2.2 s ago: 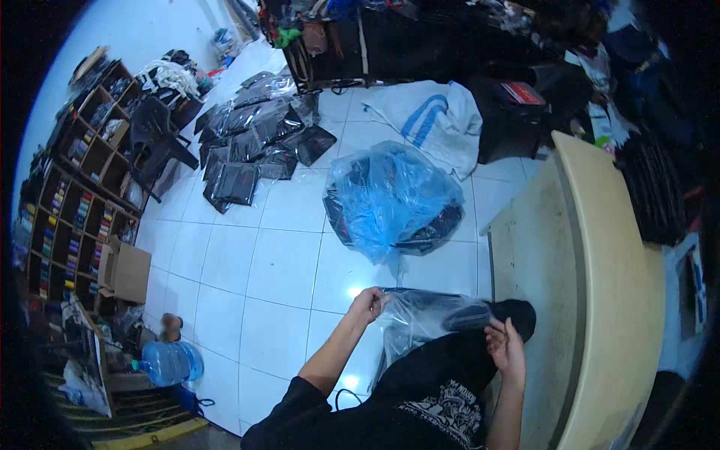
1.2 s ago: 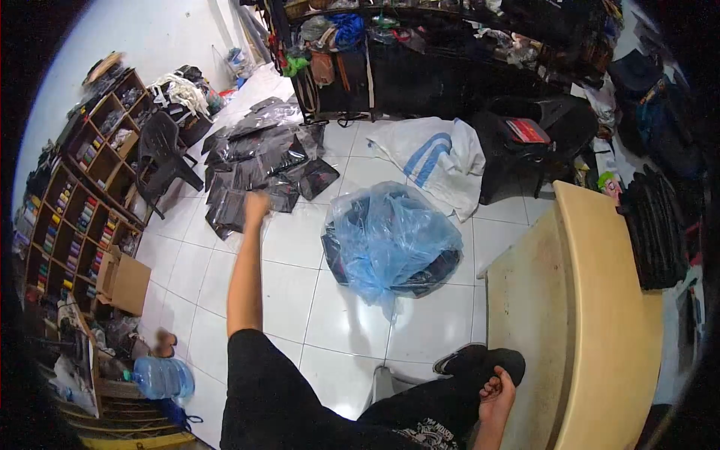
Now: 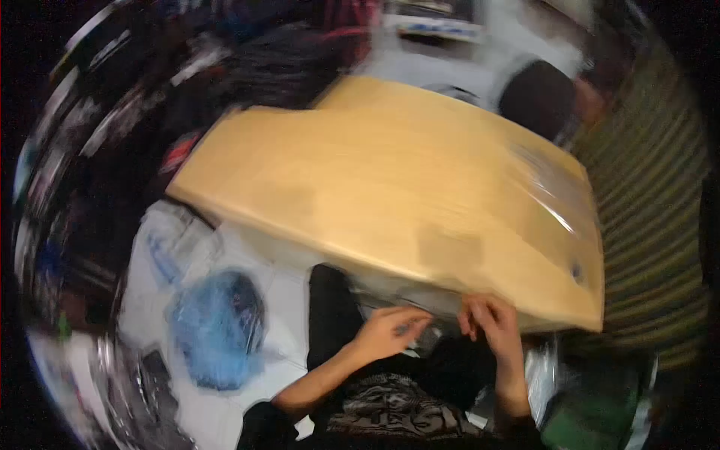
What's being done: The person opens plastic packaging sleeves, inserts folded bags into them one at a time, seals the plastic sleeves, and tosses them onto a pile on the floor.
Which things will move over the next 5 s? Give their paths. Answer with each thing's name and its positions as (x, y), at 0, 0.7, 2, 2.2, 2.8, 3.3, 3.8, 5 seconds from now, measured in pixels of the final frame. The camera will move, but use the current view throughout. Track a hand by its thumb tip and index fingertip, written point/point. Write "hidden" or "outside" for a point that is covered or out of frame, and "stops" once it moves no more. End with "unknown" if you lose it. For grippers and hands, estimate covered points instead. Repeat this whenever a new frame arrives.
clear plastic sleeve: (540, 197) (540, 197) (472, 213) (478, 228) (514, 234) (533, 254) (541, 278) (486, 236)
left hand: (423, 324)/(429, 314) (529, 244)/(539, 227) (479, 247)/(476, 249) (491, 170)/(493, 167) (525, 355)/(538, 347) (512, 381)/(524, 372) (543, 438)/(556, 429) (452, 383)/(459, 365)
right hand: (474, 306)/(463, 302) (556, 268)/(559, 263) (505, 292)/(502, 280) (508, 315)/(505, 298) (542, 208)/(522, 206) (554, 221)/(546, 225) (580, 177)/(564, 164) (610, 132)/(581, 109)

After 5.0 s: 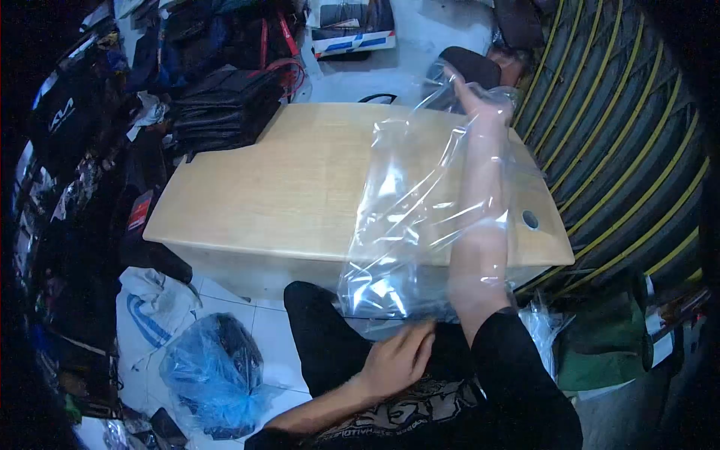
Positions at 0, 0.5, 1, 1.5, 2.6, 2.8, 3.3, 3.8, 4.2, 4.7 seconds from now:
clear plastic sleeve: (425, 208) (417, 229) (391, 216) (397, 170) (389, 193) stops
black ViewSonic bag: (223, 93) (223, 93) (223, 93) (223, 93) (223, 93) (220, 95) (232, 133) (261, 265) (204, 252) (121, 173)
left hand: (433, 338)/(432, 320) (371, 111)/(358, 102) (388, 108)/(367, 97) (413, 171)/(404, 158) (251, 272)/(267, 263) (229, 268)/(241, 260) (172, 159)/(191, 154) (202, 284)/(193, 279) (153, 291)/(136, 280) (101, 239)/(65, 236)
right hand: (513, 83)/(483, 74) (470, 113)/(452, 104) (399, 179)/(419, 157) (399, 146)/(425, 133) (233, 109)/(233, 81) (232, 107)/(231, 91) (255, 168)/(237, 150) (240, 205)/(276, 195) (183, 224)/(184, 206) (100, 235)/(97, 180)

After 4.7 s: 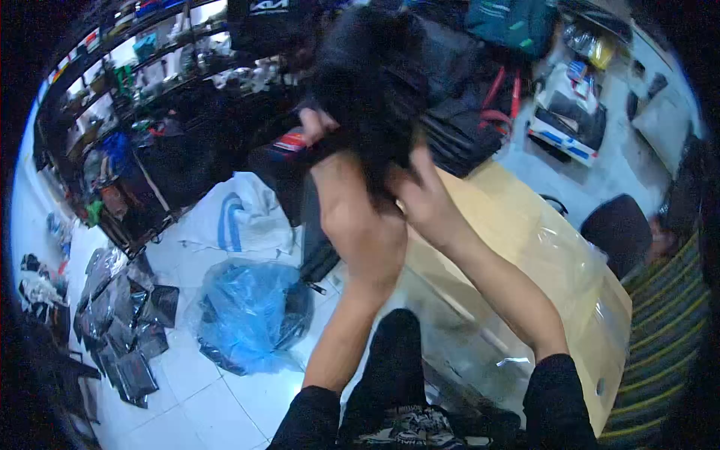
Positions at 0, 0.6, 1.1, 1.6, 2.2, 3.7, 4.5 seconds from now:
clear plastic sleeve: (534, 292) (534, 292) (540, 315) (553, 308) (559, 294) (535, 266) (530, 281)
black ViewSonic bag: (360, 112) (547, 212) (647, 371) (515, 432) (557, 410) (503, 353) (510, 347)
left hand: (368, 178)/(320, 130) (571, 275)/(590, 254) (486, 352)/(517, 342) (561, 333)/(564, 329) (556, 337)/(576, 337) (531, 333)/(545, 329) (504, 347)/(519, 341)
right hand: (369, 174)/(390, 115) (641, 151)/(626, 139) (654, 377)/(659, 361) outside/(556, 420) (575, 417)/(586, 386) (579, 327)/(577, 319) (520, 432)/(516, 421)

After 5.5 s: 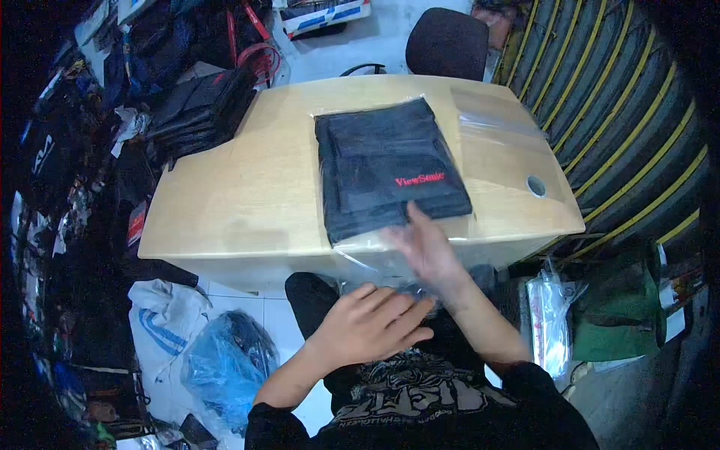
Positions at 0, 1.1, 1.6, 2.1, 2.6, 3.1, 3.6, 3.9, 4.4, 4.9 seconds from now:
clear plastic sleeve: (388, 186) (400, 201) (395, 210) (399, 209) (398, 227) (398, 225) (373, 239) (378, 240) (388, 240) (392, 242)
black ViewSonic bag: (388, 166) (396, 175) (389, 177) (396, 189) (395, 203) (394, 200) (365, 206) (371, 210) (381, 201) (387, 203)
left hand: (415, 325)/(426, 300) (377, 117)/(361, 105) (371, 197)/(361, 169) (336, 275)/(314, 258) (344, 289)/(347, 299) (336, 282)/(350, 290) (316, 276)/(332, 283) (330, 281)/(339, 280) (330, 271)/(335, 269) (340, 273)/(343, 271)
right hand: (411, 211)/(397, 210) (411, 127)/(415, 108) (429, 209)/(423, 181) (482, 244)/(493, 227) (471, 271)/(469, 276) (471, 269)/(461, 276) (464, 265)/(459, 270) (474, 292)/(471, 290) (478, 322)/(480, 298) (494, 338)/(492, 342)

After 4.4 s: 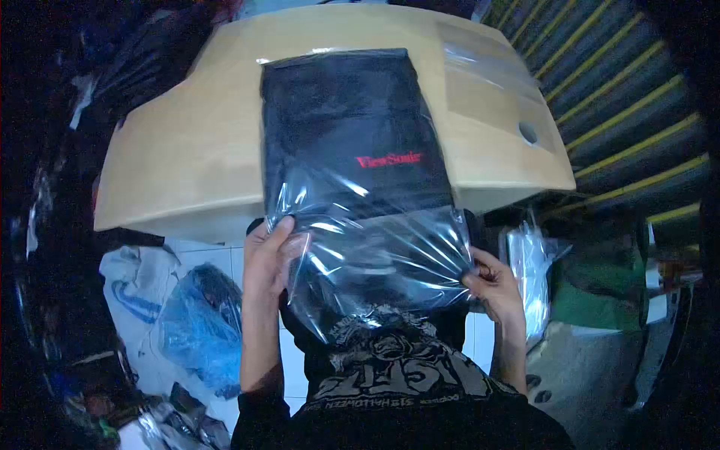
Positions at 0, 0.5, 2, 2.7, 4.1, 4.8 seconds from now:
clear plastic sleeve: (358, 180) (362, 182) (206, 423) outside hidden hidden
black ViewSonic bag: (349, 133) (357, 135) (201, 415) outside hidden hidden
left hand: (287, 219)/(294, 217) (300, 222)/(304, 218) outside/(197, 449) outside/(225, 447) (482, 120)/(480, 105) (466, 104)/(486, 85)
right hand: (462, 280)/(465, 251) (479, 297)/(476, 301) (299, 267)/(305, 267) (230, 324)/(235, 324) (502, 123)/(502, 120) (524, 127)/(522, 127)

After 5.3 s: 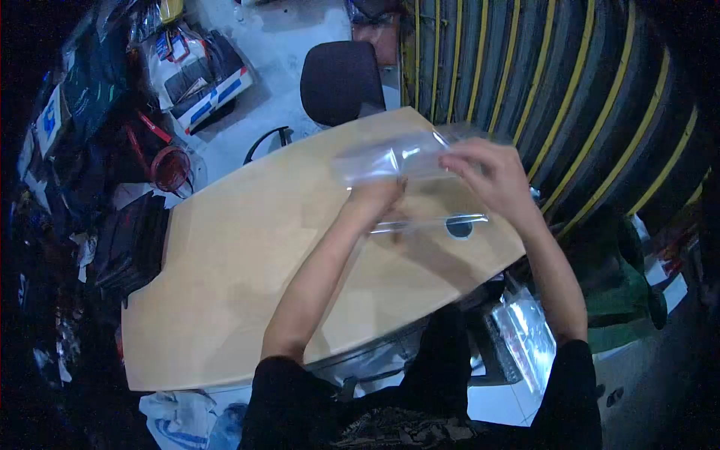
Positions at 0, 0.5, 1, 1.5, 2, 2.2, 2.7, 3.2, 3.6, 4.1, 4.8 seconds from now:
clear plastic sleeve: (405, 157) (382, 195) (264, 259) (223, 280) (215, 296) (215, 307) (216, 307) (262, 296) (298, 333) (256, 298) (265, 294)
left hand: (405, 174)/(397, 165) (374, 105)/(383, 102) (201, 258)/(201, 246) (232, 349)/(227, 343) (208, 318)/(218, 321) (173, 296)/(179, 293) (266, 353)/(264, 337) (296, 399)/(299, 388) outside (274, 399)/(260, 389) (228, 351)/(213, 329)
right hand: (453, 168)/(445, 157) (440, 304)/(424, 292) (291, 318)/(287, 313) (247, 342)/(240, 334) (265, 342)/(255, 340) (286, 361)/(278, 355) (251, 305)/(254, 288) (270, 213)/(258, 221) (299, 164)/(295, 166) (243, 159)/(278, 157) (275, 177)/(263, 171)

